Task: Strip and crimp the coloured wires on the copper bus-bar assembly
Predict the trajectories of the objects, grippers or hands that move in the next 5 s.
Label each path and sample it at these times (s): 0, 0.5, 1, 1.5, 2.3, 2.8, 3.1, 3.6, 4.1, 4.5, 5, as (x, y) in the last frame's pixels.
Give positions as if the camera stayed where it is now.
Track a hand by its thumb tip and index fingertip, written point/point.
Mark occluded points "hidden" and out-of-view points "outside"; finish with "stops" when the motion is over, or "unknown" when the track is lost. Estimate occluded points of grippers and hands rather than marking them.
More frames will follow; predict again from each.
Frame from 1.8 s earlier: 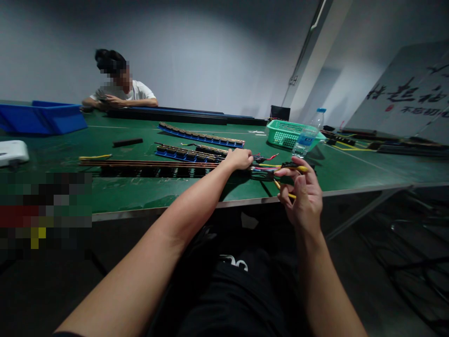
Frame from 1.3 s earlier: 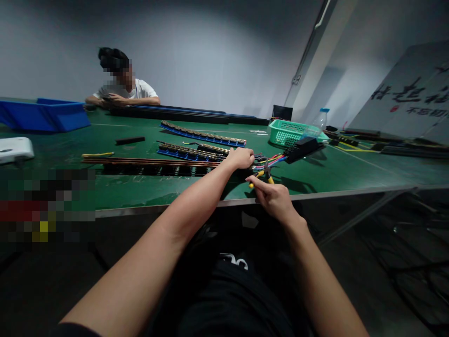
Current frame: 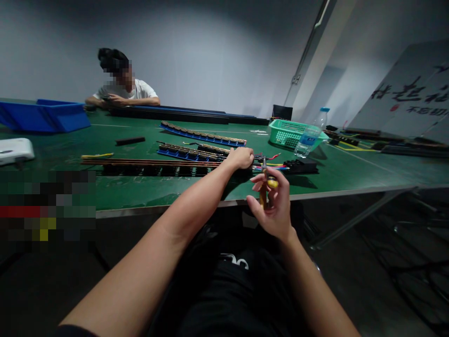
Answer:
yellow-handled pliers: (267, 183) (276, 143) (285, 150) (247, 155) (256, 157) (253, 160) (237, 166) (268, 157) (291, 159) (264, 166) (286, 174)
left hand: (252, 156)/(252, 159) (233, 144)/(231, 143) (231, 148)/(230, 153) (224, 150)/(224, 153) (226, 150)/(224, 154) (226, 151)/(224, 154) (225, 151)/(224, 154) (226, 150)/(224, 152) (225, 151)/(224, 152) (233, 149)/(230, 149) (241, 157)/(236, 154)
right hand: (248, 197)/(265, 170) (268, 142)/(283, 125) (291, 147)/(291, 133) (243, 153)/(241, 146) (254, 157)/(256, 145) (257, 151)/(250, 146) (228, 164)/(226, 160) (265, 155)/(268, 143) (300, 155)/(297, 146) (258, 167)/(257, 159) (285, 178)/(290, 161)

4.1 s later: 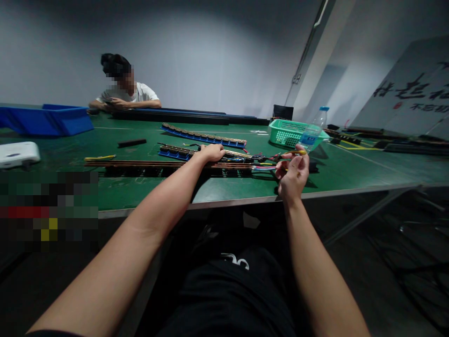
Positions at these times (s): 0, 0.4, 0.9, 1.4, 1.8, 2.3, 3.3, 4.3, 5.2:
yellow-handled pliers: (289, 158) (262, 165) (284, 173) (265, 182) (261, 184) (275, 178) (279, 158) (278, 163) (289, 182)
coloured wire bundle with black end piece: (311, 168) (311, 168) (311, 168) (291, 165) (291, 163) (296, 167) stops
left hand: (225, 151)/(224, 152) (232, 149)/(229, 149) (240, 157)/(235, 154) (246, 160)/(235, 155) (245, 161)/(235, 154) (246, 161)/(235, 155) (246, 161)/(234, 154) (247, 165)/(234, 153) (248, 164)/(236, 154)
right hand: (298, 154)/(294, 145) (256, 166)/(256, 159) (283, 177)/(287, 161) (260, 183)/(258, 169) (254, 192)/(251, 176) (287, 156)/(280, 168) (300, 143)/(280, 148) (286, 151)/(278, 154) (302, 176)/(298, 165)

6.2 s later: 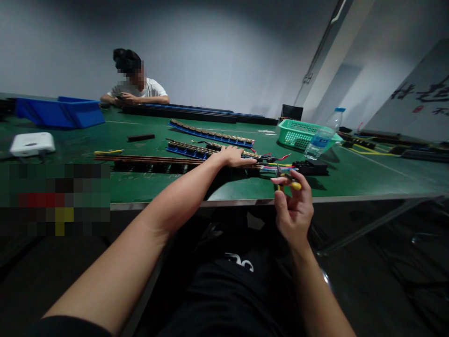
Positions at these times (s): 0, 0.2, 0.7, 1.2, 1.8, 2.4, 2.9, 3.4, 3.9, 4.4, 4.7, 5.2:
yellow-handled pliers: (285, 183) (287, 176) (271, 179) (267, 181) (289, 186) (253, 161) (238, 173) (302, 155) (278, 160) (289, 160) (291, 177) (291, 177)
coloured wire bundle with black end piece: (300, 168) (308, 168) (303, 167) (304, 162) (320, 170) stops
left hand: (258, 162)/(243, 153) (257, 162)/(244, 154) (259, 163)/(243, 153) (259, 157)/(244, 158) (253, 142)/(244, 152) (229, 147)/(222, 146) (229, 148)/(222, 147) (229, 147)/(223, 147) (235, 148)/(223, 147) (237, 149)/(230, 151) stops
right hand: (275, 193)/(289, 172) (280, 184)/(296, 163) (262, 178)/(262, 174) (259, 185)/(257, 181) (280, 185)/(287, 176) (267, 149)/(258, 149) (229, 172)/(227, 168) (306, 151)/(307, 139) (271, 161)/(270, 156) (281, 161)/(285, 148) (282, 179)/(297, 160) (282, 180)/(296, 161)

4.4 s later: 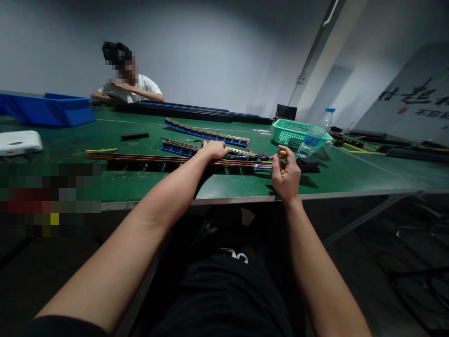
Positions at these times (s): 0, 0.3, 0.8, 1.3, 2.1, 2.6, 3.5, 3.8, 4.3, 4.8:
yellow-handled pliers: (281, 158) (282, 174) (282, 174) (257, 180) (277, 178) (262, 182) (241, 167) (250, 165) (254, 164) (294, 163)
coloured wire bundle with black end piece: (304, 167) (304, 167) (304, 167) (295, 160) (300, 172) (292, 166) (297, 171) stops
right hand: (273, 159)/(277, 146) (273, 176)/(287, 158) (273, 177)/(287, 159) (252, 190)/(244, 175) (291, 154)/(280, 169) (250, 180)/(259, 174) (240, 161)/(232, 161) (260, 153)/(249, 154) (255, 165)/(255, 154) (306, 158)/(304, 154)

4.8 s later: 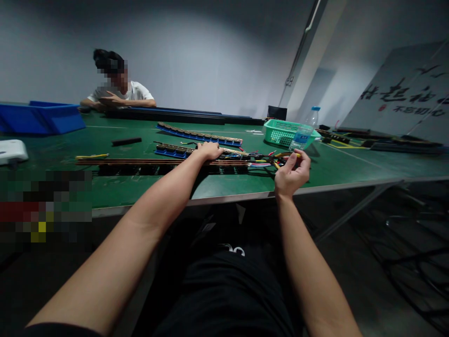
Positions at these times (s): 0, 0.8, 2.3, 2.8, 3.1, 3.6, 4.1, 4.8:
yellow-handled pliers: (285, 159) (261, 161) (272, 171) (254, 174) (253, 172) (263, 174) (272, 174) (257, 182)
coloured wire bundle with black end piece: (279, 163) (279, 163) (279, 163) (283, 161) (285, 152) (283, 160) (289, 168) (285, 163)
right hand: (295, 153)/(293, 150) (255, 162)/(255, 159) (263, 174)/(271, 157) (244, 180)/(245, 163) (250, 183)/(236, 170) (250, 174)/(258, 171) (277, 152)/(273, 169) (243, 176)/(250, 178)

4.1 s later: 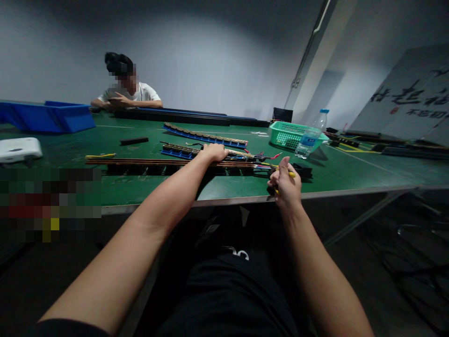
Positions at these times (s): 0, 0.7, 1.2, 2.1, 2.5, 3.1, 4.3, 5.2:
yellow-handled pliers: (280, 177) (265, 185) (247, 164) (252, 165) (249, 158) (249, 161) (263, 162) (261, 156)
right hand: (285, 155)/(281, 172) (250, 179)/(257, 180) (257, 149)/(240, 157) (273, 146)/(254, 156) (253, 142)/(245, 147) (247, 150)/(242, 153) (274, 151)/(263, 152) (258, 155)/(255, 144)

